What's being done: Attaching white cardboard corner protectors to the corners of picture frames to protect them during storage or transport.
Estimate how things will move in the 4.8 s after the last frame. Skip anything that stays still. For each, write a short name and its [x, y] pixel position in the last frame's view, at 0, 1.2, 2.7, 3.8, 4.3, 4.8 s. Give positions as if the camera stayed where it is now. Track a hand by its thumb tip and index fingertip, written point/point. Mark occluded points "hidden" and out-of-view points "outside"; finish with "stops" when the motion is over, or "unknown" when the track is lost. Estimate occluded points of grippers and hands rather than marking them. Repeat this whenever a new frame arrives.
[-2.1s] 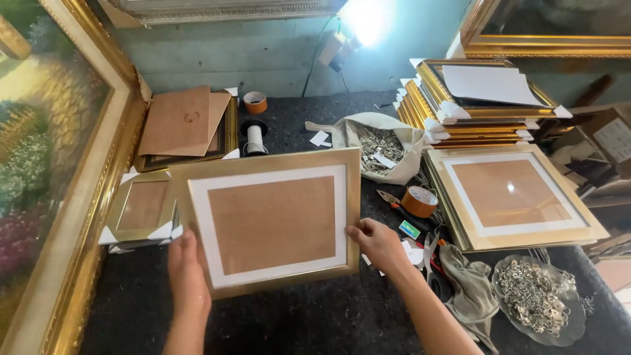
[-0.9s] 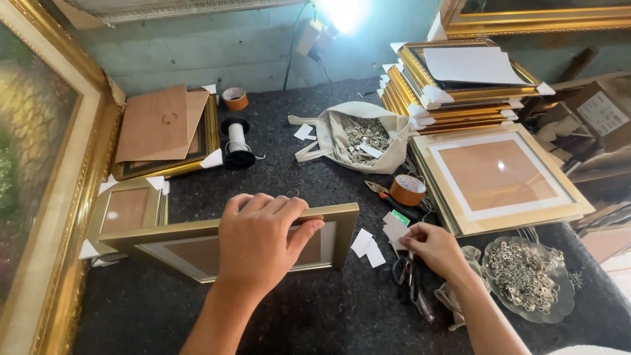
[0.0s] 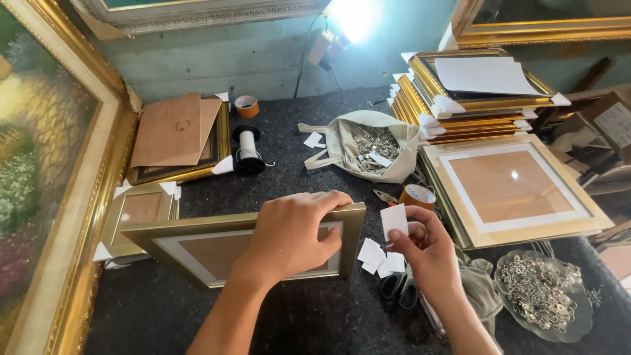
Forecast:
gold picture frame with white mat: [242, 248] [242, 250] [238, 257] [241, 301] [252, 315] [256, 317]
white cardboard corner protector: [394, 221] [355, 209] [361, 227] [378, 294] [390, 335] [390, 346]
small metal stapler with orange tips: hidden [439, 238] hidden [451, 231] [453, 286] [395, 317]
left hand: [335, 229]/[349, 207] [355, 217]/[342, 207] [361, 229]/[362, 217] [376, 293]/[370, 278] [379, 324]/[377, 317] [377, 329]/[376, 322]
right hand: [392, 234]/[399, 213] [367, 242]/[378, 237] [415, 235]/[414, 224] [453, 229]/[454, 231] [447, 250]/[442, 247] [401, 341]/[376, 296]

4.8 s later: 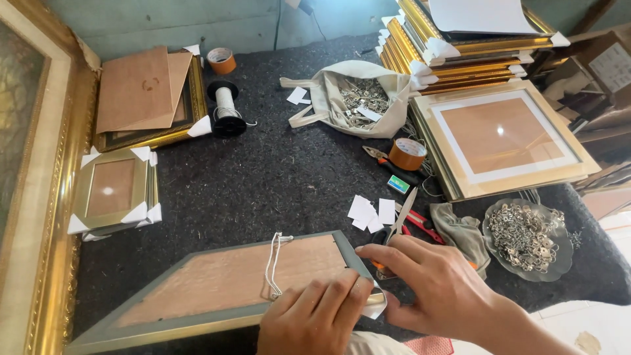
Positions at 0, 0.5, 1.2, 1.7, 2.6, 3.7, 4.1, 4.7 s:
gold picture frame with white mat: [232, 283] [230, 283] [230, 282] [230, 283] [229, 283] [265, 210] [263, 204] [263, 204]
white cardboard corner protector: [375, 307] [373, 306] [371, 304] [372, 305] [370, 303] [278, 236] [271, 228] [271, 228]
small metal stapler with orange tips: [383, 272] [379, 275] [378, 273] [401, 254] [404, 264] [348, 203] [330, 265] [317, 243]
left hand: [363, 287]/[362, 279] [364, 288]/[362, 278] [362, 286]/[360, 279] [364, 286]/[362, 279] [361, 289]/[360, 276] [290, 240]/[273, 215] [336, 268]/[330, 256] [325, 252]/[314, 246]
right hand: [388, 296]/[363, 253] [393, 302]/[356, 261] [391, 302]/[356, 259] [398, 252]/[403, 266] [377, 305]/[359, 269] [341, 208]/[343, 196] [318, 248]/[318, 241] [348, 219]/[353, 211]

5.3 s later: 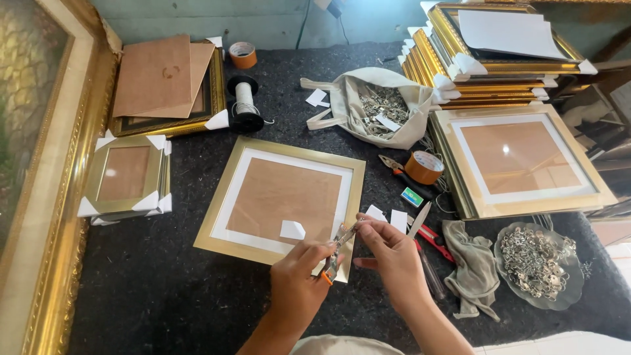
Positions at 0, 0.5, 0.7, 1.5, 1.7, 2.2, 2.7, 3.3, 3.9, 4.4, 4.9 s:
small metal stapler with orange tips: [336, 253] [343, 252] [349, 252] [329, 251] [317, 259] [356, 235] [328, 211] [382, 234] [361, 226] [346, 233] [351, 241]
small green staple box: [411, 197] [411, 197] [411, 197] [408, 198] [405, 200] [413, 215] [418, 223] [397, 234] [414, 244] [411, 244] [415, 230]
left hand: [344, 258]/[335, 249] [354, 253]/[343, 245] [357, 256]/[350, 246] [339, 260]/[325, 255] [327, 268]/[309, 262] [365, 242]/[349, 238] [328, 221]/[308, 217] [402, 261]/[388, 269] [372, 231]/[356, 229] [355, 236]/[350, 218] [364, 244]/[372, 238]
right hand: [363, 227]/[353, 229] [358, 240]/[353, 226] [364, 244]/[367, 235] [405, 203]/[413, 191] [401, 206]/[410, 200] [419, 215]/[410, 201] [426, 223]/[415, 204] [395, 209]/[373, 207] [408, 226]/[397, 212] [411, 215]/[394, 211] [394, 218]/[391, 227]

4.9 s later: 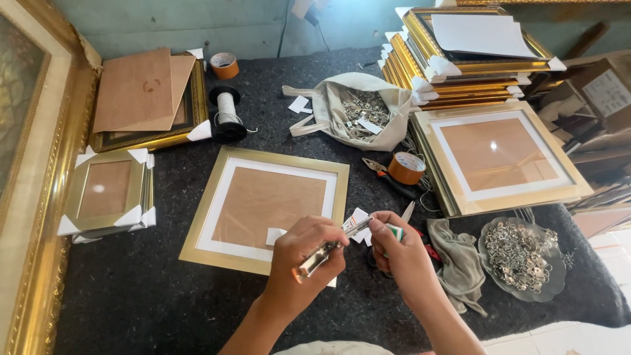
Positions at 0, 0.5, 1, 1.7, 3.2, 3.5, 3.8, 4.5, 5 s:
small metal stapler with orange tips: [328, 248] [309, 229] [325, 239] [406, 218] [379, 249] [363, 270] [318, 289] [241, 306] [258, 333]
small green staple box: [393, 233] [404, 234] [373, 240] [433, 235] [430, 239] [399, 245] hidden hidden hidden
left hand: [340, 250]/[346, 244] [321, 229]/[310, 232] [340, 242]/[327, 230] [333, 235]/[331, 223] [396, 246]/[386, 244] [378, 267]/[377, 263] [330, 281]/[328, 277] [254, 296]/[254, 291] [271, 324]/[273, 316]
right hand: [371, 222]/[369, 231] [393, 216]/[384, 211] [352, 239]/[344, 229] [422, 223]/[421, 221] [427, 225]/[398, 215] [410, 246]/[373, 222] [360, 322]/[352, 320] [285, 343]/[292, 339] [361, 284]/[361, 286]

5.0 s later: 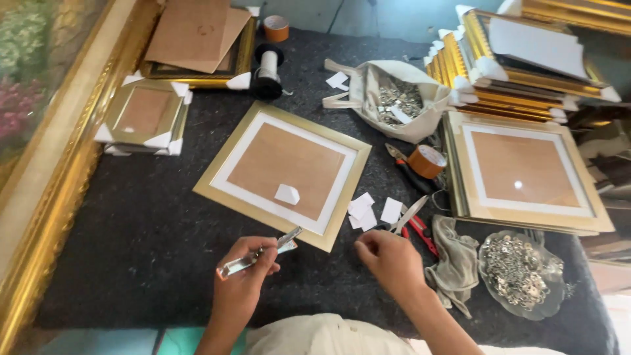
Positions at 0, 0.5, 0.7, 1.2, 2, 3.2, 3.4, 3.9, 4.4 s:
small metal stapler with orange tips: [258, 254] [353, 221] [334, 222] [314, 202] [327, 205] [306, 201] [303, 203] [309, 205] [312, 206]
small green staple box: hidden [444, 242] [397, 230] [339, 208] [345, 207] [323, 205] [321, 205] [326, 210] [327, 212]
left hand: [273, 249]/[275, 245] [372, 225]/[374, 225] [362, 231]/[359, 221] [340, 196]/[344, 199] [340, 209]/[340, 201] [337, 216]/[325, 196] [334, 217]/[323, 194] [341, 225]/[326, 200] [342, 225]/[329, 203]
right hand: [361, 246]/[360, 249] [444, 239]/[439, 223] [402, 230]/[403, 201] [349, 226]/[356, 204] [337, 216]/[345, 202] [358, 204]/[346, 197] [343, 207]/[340, 200] [353, 209]/[351, 210] [350, 212]/[346, 202]

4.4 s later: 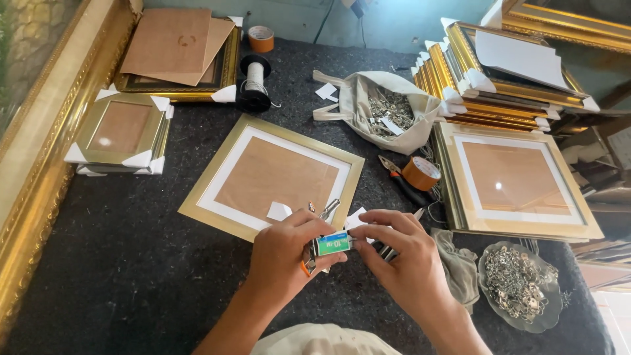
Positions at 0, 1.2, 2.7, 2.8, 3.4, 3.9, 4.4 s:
right hand: [357, 243]/[353, 233] [372, 239]/[374, 236] [363, 244]/[362, 245] [361, 246]/[359, 241] [385, 245]/[360, 233] [401, 233]/[390, 232] [365, 233]/[351, 230]

